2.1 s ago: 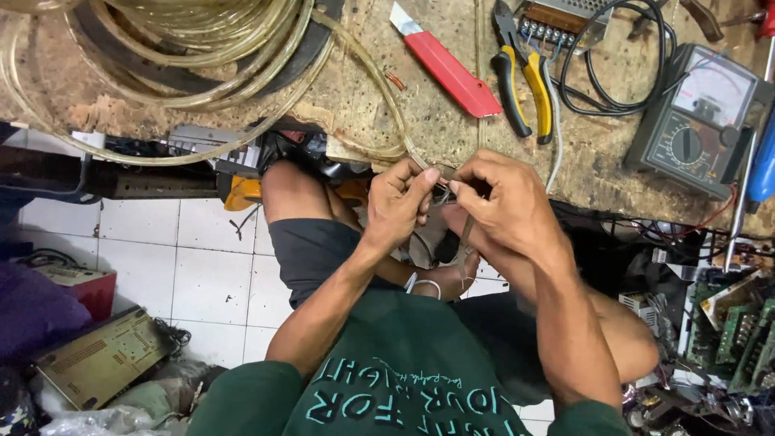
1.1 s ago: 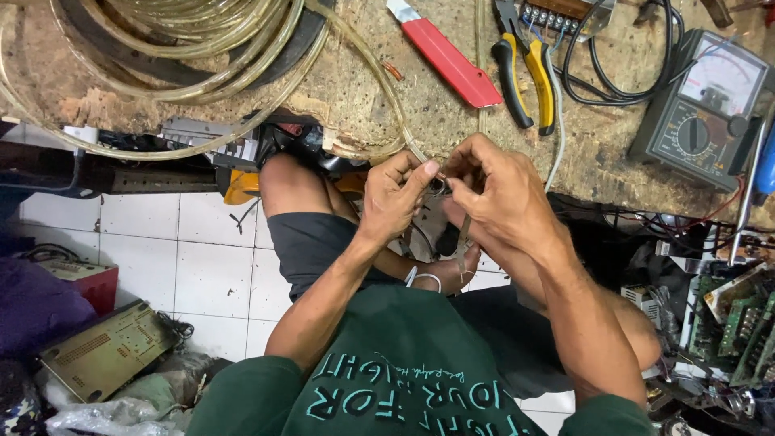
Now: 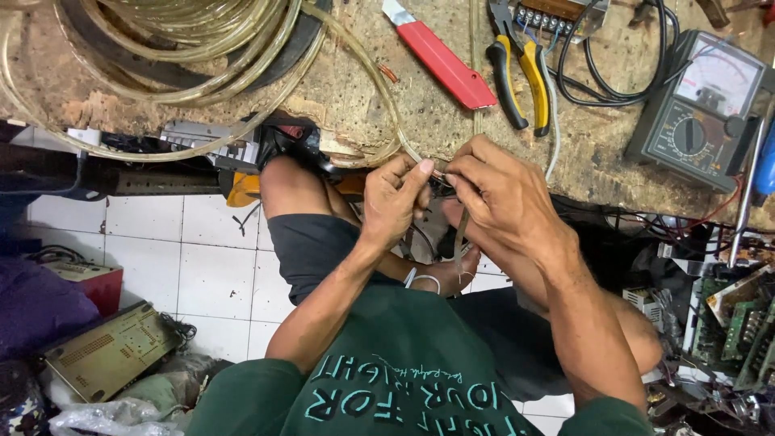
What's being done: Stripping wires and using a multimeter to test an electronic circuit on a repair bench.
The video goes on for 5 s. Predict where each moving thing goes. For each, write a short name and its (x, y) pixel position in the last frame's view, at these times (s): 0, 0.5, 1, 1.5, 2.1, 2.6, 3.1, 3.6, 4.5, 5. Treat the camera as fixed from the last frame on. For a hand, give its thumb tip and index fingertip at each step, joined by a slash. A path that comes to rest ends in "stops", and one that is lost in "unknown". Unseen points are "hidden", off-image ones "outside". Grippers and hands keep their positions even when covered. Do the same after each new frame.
clear yellowish rope-light cable: (412, 150) (409, 156) (423, 157) (432, 136) (445, 127) (447, 125) (450, 124) (441, 126) (435, 153) (444, 148)
left hand: (427, 163)/(433, 175) (439, 175)/(437, 181) (445, 179)/(438, 185) (413, 130)/(423, 111) (456, 148)/(456, 135) (459, 139)/(461, 135) (467, 145)/(467, 138) (456, 157)/(455, 146) (432, 181)/(435, 164) (440, 176)/(444, 164)
right hand: (453, 175)/(447, 175) (451, 177)/(454, 179) (461, 169)/(461, 174) (487, 146)/(493, 152) (486, 152)/(494, 154) (510, 155)/(511, 149) (556, 187)/(560, 183) (602, 209)/(633, 209) (708, 242)/(724, 247) (770, 278)/(772, 280)

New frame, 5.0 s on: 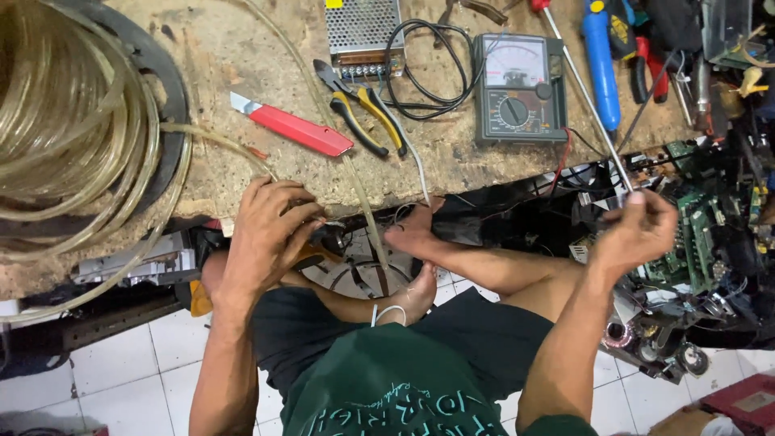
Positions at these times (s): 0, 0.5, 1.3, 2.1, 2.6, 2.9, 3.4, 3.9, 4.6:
clear yellowish rope-light cable: (294, 202) (297, 192) (230, 243) (230, 243) (230, 243) (230, 243) (230, 243) (262, 194) (246, 181)
red multimeter probe: hidden hidden (477, 320) (451, 336) (398, 321) (396, 301) (399, 363) (373, 226) (360, 185)
black multimeter probe: hidden hidden hidden hidden hidden (410, 313) (391, 276) (372, 237) (342, 179)
left hand: (322, 221)/(321, 210) (326, 211)/(323, 201) (457, 353)/(469, 302) (453, 339)/(462, 322) (401, 324)/(407, 303) (388, 320)/(370, 275) (254, 241)/(242, 227) (293, 194)/(282, 195) (300, 207)/(282, 162)
right hand: (636, 194)/(639, 194) (503, 207)/(514, 191) (549, 290)/(517, 290) (422, 197)/(370, 210) (419, 336)/(410, 321) (382, 313)/(378, 312) (400, 296)/(391, 303) (341, 228)/(358, 202) (325, 181)/(332, 178)

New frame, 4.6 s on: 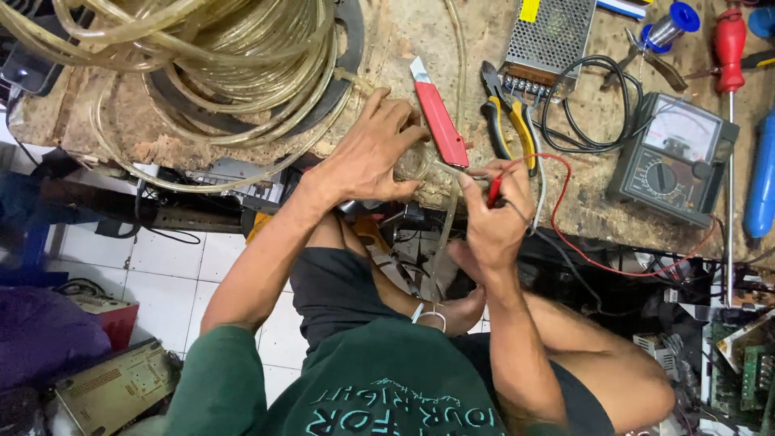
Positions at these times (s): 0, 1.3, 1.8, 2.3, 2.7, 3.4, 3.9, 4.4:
clear yellowish rope-light cable: (418, 145) (441, 153) (445, 157) (455, 155) (435, 155) (422, 146) (430, 151) (431, 158)
red multimeter probe: (494, 189) (543, 231) (508, 170) (569, 95) (514, 194) (449, 195) (441, 149) (439, 139)
black multimeter probe: (480, 177) hidden hidden hidden hidden (463, 231) (472, 346) (517, 233)
left hand: (422, 187)/(423, 141) (432, 165)/(432, 153) (434, 165)/(435, 155) (438, 162)/(434, 156) (430, 169)/(430, 151) (431, 173)/(433, 166) (432, 156)/(426, 151) (424, 157)/(422, 148)
right hand: (463, 173)/(470, 173) (545, 208)/(525, 208) (485, 166)/(508, 183) (547, 109)/(539, 108) (528, 187)/(506, 182) (447, 210)/(450, 194) (445, 333)/(429, 341) (487, 216)/(499, 209)

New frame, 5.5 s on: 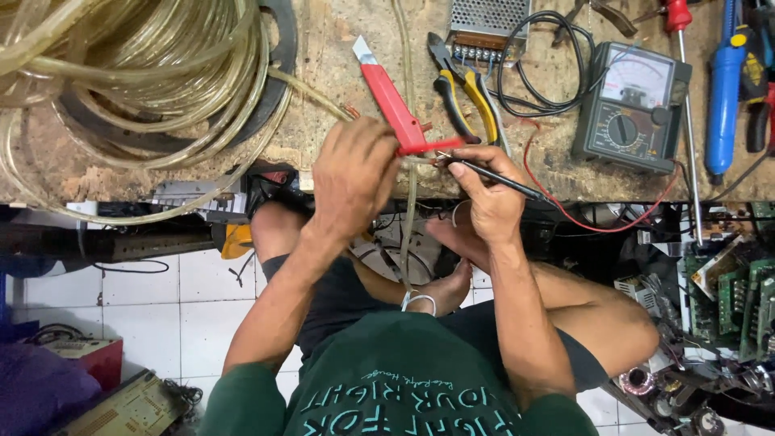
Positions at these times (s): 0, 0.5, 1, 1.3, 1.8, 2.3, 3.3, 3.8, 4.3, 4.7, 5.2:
clear yellowish rope-light cable: (397, 148) (394, 152) (390, 149) (389, 151) (389, 150) (387, 152) (384, 168) (386, 173) (393, 168) stops
red multimeter probe: (430, 147) (456, 187) (447, 189) (449, 186) (449, 189) (445, 195) (442, 205) (447, 223) (335, 197) (346, 182) (348, 181)
black multimeter probe: (494, 177) (496, 180) (493, 221) (482, 223) (532, 217) (502, 192) (478, 179) (477, 184) (478, 167) (484, 164) (485, 165)
left hand: (403, 155)/(398, 146) (420, 173)/(420, 168) (419, 164)/(417, 165) (419, 166)/(417, 169) (417, 167)/(416, 169) (417, 170)/(418, 171) (412, 184)/(410, 181) (418, 216)/(427, 209) (366, 184)/(364, 178) (369, 176)/(371, 168) (372, 176)/(372, 168)
right hand: (449, 163)/(456, 154) (454, 164)/(458, 155) (447, 188)/(455, 180) (439, 181)/(442, 176) (488, 182)/(489, 175) (444, 187)/(446, 180) (428, 184)/(432, 178) (423, 185)/(429, 179) (435, 172)/(442, 165) stops

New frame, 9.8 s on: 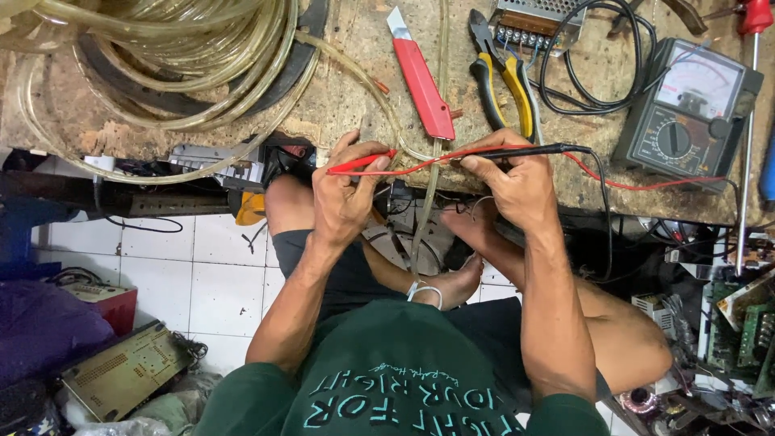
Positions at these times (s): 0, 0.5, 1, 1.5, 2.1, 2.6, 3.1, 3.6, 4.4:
red multimeter probe: (360, 162) (365, 162) (361, 162) (366, 162) (406, 186) (414, 190) (420, 182) (389, 198) (374, 178)
black multimeter probe: (511, 151) (513, 151) (513, 151) (514, 152) (516, 146) (503, 153) (515, 195) (502, 189) (503, 180)
left hand: (389, 159)/(388, 154) (388, 158)/(391, 152) (389, 159)/(388, 152) (390, 158)/(392, 152) (431, 177)/(435, 167) (439, 163)/(439, 156) (442, 157)/(441, 153) (412, 167)/(412, 143) (402, 163)/(399, 156)
right hand: (463, 155)/(467, 150) (464, 157)/(468, 152) (462, 157)/(467, 152) (464, 155)/(468, 152) (462, 153)/(467, 147) (453, 153)/(455, 148) (467, 177)/(473, 167) (458, 170)/(464, 167) (459, 165)/(467, 166)

